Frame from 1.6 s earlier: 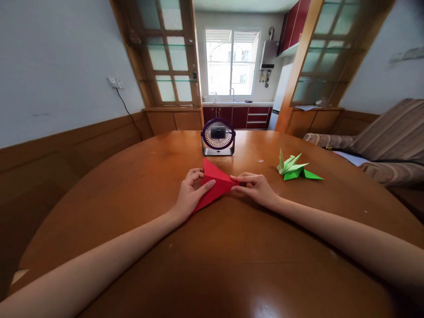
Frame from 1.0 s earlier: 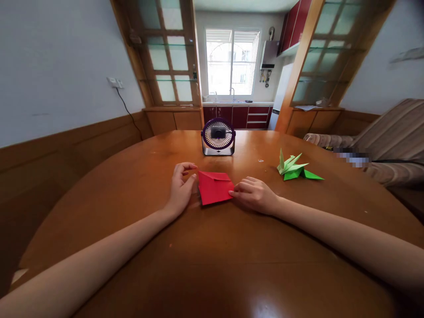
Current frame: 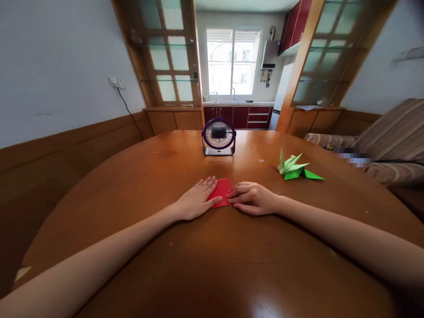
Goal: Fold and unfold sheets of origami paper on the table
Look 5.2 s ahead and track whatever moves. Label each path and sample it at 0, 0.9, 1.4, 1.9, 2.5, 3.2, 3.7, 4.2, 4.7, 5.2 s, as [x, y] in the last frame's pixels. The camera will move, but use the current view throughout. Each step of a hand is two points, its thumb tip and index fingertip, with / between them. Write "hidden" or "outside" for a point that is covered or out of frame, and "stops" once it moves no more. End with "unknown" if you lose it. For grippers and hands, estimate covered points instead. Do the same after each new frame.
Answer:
red origami paper: [219, 192] [222, 194] [224, 194] [218, 202] [223, 204] [223, 205] [223, 204] [215, 200] [220, 200] [224, 201]
left hand: [222, 198]/[218, 183] [221, 198]/[224, 181] [222, 200]/[224, 182] [210, 190]/[216, 191] [218, 186]/[221, 185] [211, 199]/[221, 186] [209, 201]/[219, 186] [203, 200]/[213, 187] [207, 203]/[215, 186] [216, 209]/[218, 200]
right hand: [236, 206]/[228, 207] [229, 196]/[223, 182] [229, 200]/[224, 182] [234, 197]/[224, 189] [239, 193]/[225, 189] [238, 193]/[225, 189] [236, 193]/[229, 191] [228, 210]/[233, 206] [233, 199]/[233, 197] [234, 204]/[224, 201]

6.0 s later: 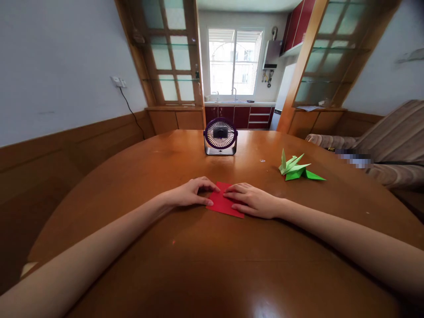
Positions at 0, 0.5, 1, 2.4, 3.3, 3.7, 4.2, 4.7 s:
red origami paper: [225, 200] [225, 200] [224, 199] [225, 199] [229, 192] [224, 176] [226, 190] [228, 192]
left hand: [214, 204]/[219, 193] [210, 206]/[220, 197] [209, 208]/[220, 197] [213, 207]/[225, 185] [213, 198]/[215, 199] [207, 171]/[206, 186] [214, 185]/[214, 183] [227, 200]/[224, 192]
right hand: [233, 208]/[223, 197] [233, 208]/[223, 197] [234, 208]/[224, 192] [233, 215]/[225, 185] [238, 193]/[228, 185] [240, 184]/[235, 186] [239, 187]/[237, 174] [236, 197]/[233, 195]

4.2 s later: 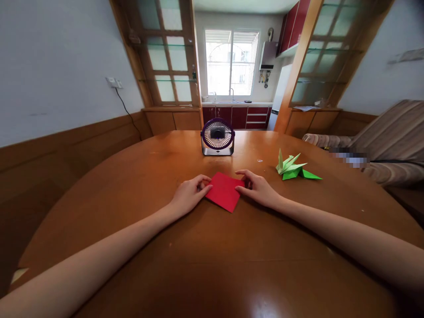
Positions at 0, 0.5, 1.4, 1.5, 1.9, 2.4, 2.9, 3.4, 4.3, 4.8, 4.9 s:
red origami paper: [223, 191] [225, 193] [226, 195] [226, 195] [226, 195] [227, 197] [226, 193] [225, 197] [226, 199] stops
left hand: [212, 186]/[211, 184] [225, 200]/[221, 193] [226, 198]/[225, 183] [224, 195]/[224, 181] [225, 194]/[225, 179] [225, 202]/[226, 184] [211, 194]/[218, 190] [212, 201]/[218, 199] [216, 197]/[207, 194] [216, 196]/[224, 192] [218, 195]/[224, 190]
right hand: [236, 188]/[235, 175] [233, 197]/[230, 196] [227, 212]/[225, 183] [227, 213]/[225, 182] [226, 214]/[225, 182] [229, 215]/[227, 179] [242, 202]/[230, 181] [240, 208]/[233, 201] [235, 187]/[240, 189] [236, 187]/[230, 187] [236, 187]/[229, 186]

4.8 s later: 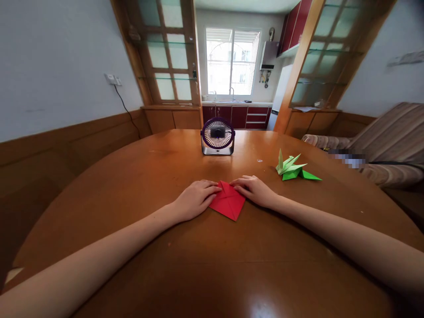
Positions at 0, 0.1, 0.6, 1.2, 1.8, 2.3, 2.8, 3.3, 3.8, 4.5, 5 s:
red origami paper: [227, 200] [227, 200] [228, 201] [227, 202] [229, 202] [226, 200] [226, 199] [228, 201] [229, 201] [220, 190] [229, 171]
left hand: [216, 196]/[223, 192] [217, 195]/[223, 190] [227, 194]/[232, 183] [227, 195]/[232, 183] [223, 195]/[230, 183] [213, 198]/[217, 182] [207, 201]/[213, 180] [222, 195]/[229, 194] [225, 192]/[229, 183] [214, 170]/[219, 174] [212, 165]/[217, 165]
right hand: [235, 187]/[230, 186] [235, 187]/[229, 186] [235, 187]/[229, 186] [237, 201]/[227, 199] [243, 199]/[237, 198] [247, 194]/[249, 200] [248, 193]/[249, 199] [241, 193]/[245, 192] [240, 193]/[244, 192] [237, 193]/[236, 191] [249, 181]/[246, 181]

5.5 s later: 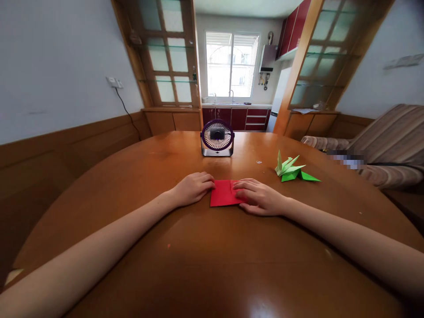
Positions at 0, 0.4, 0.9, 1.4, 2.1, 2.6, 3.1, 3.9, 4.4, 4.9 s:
left hand: [210, 187]/[215, 190] [226, 203]/[228, 196] [227, 212]/[231, 202] [223, 209]/[224, 203] [215, 199]/[221, 196] [214, 193]/[213, 189] [215, 192]/[217, 188] [228, 186]/[230, 182] [225, 184]/[228, 178] [230, 180]/[231, 176]
right hand: [242, 207]/[234, 201] [240, 207]/[232, 200] [243, 194]/[236, 195] [249, 196]/[239, 198] [246, 200]/[242, 198] [243, 190]/[250, 193] [244, 191]/[246, 192] [244, 191]/[247, 194] [243, 190]/[241, 191] [243, 184]/[243, 187]

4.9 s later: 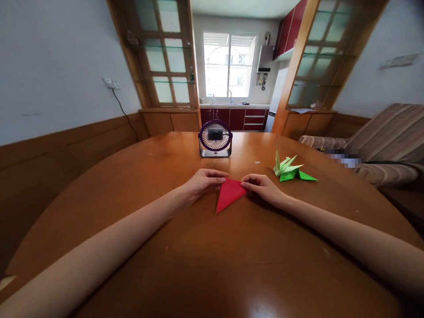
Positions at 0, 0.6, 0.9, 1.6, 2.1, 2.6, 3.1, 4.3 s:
left hand: [228, 181]/[229, 177] [221, 185]/[226, 187] [226, 189]/[226, 191] [228, 199]/[233, 188] [228, 200]/[229, 187] [222, 206]/[223, 186] [213, 214]/[217, 183] [223, 211]/[225, 184]
right hand: [241, 184]/[241, 187] [241, 193]/[233, 194] [240, 194]/[232, 197] [241, 202]/[230, 201] [241, 203]/[235, 201] [253, 192]/[256, 196] [253, 191]/[253, 195] [237, 209]/[223, 205]

